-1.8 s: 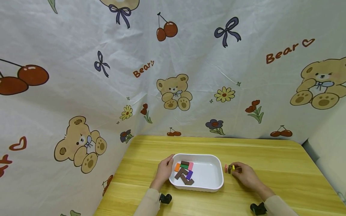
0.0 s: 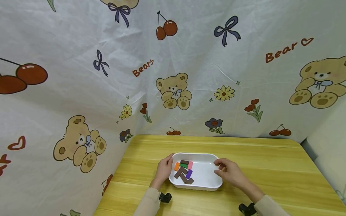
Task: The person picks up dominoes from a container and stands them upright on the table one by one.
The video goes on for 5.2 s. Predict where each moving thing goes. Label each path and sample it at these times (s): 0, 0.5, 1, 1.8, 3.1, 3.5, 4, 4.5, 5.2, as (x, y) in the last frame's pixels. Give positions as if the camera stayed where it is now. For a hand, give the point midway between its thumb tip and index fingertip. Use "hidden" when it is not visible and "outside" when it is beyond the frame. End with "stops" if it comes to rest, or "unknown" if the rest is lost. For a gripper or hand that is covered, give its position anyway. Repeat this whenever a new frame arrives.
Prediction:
right hand: (217, 169) (209, 170) (201, 172) (194, 175) (194, 182) (194, 182) (194, 183) (194, 184) (193, 178)

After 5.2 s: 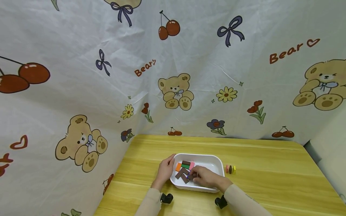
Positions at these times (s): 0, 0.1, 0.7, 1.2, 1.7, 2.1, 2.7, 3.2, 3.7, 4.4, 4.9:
brown domino: (192, 177) (192, 175) (197, 171) (204, 170) (211, 171) (218, 171) (228, 170) (238, 170) stops
right hand: (195, 179) (194, 178) (198, 174) (206, 174) (213, 174) (220, 173) (231, 172) (239, 173) stops

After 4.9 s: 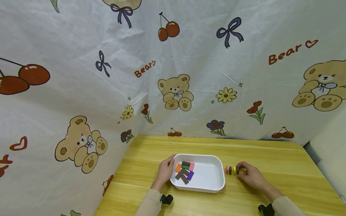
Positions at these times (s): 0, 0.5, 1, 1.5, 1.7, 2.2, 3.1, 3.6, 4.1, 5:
right hand: (240, 172) (234, 166) (222, 164) (209, 166) (205, 167) (198, 169) (195, 170) (196, 170) (197, 171) (198, 167)

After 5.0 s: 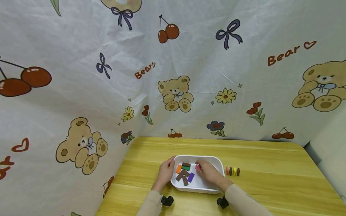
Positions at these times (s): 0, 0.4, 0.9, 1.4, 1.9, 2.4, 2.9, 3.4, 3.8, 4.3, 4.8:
pink domino: (197, 168) (199, 167) (203, 168) (212, 169) (223, 169) (237, 165) (244, 165) (243, 170) stops
right hand: (199, 168) (200, 168) (204, 170) (213, 172) (224, 171) (238, 167) (245, 167) (245, 171) (244, 171) (244, 172) (242, 168)

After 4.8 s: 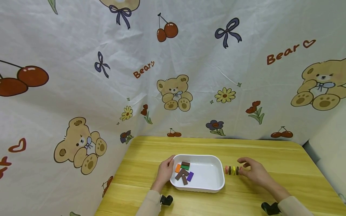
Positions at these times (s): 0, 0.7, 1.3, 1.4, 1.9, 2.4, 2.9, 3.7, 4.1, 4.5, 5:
purple domino: (190, 176) (190, 176) (190, 176) (190, 176) (190, 176) (190, 176) (191, 177) (193, 177) (193, 178) (195, 175) (198, 171)
right hand: (241, 167) (220, 166) (201, 172) (200, 173) (196, 175) (193, 176) (195, 179) (194, 181) (194, 181) (196, 177) (198, 172)

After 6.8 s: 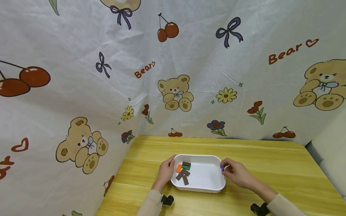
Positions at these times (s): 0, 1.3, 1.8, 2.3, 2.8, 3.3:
purple domino: (223, 169) (249, 170) (248, 171) stops
right hand: (224, 171) (250, 172) (250, 172) (249, 172) (250, 172) (249, 168)

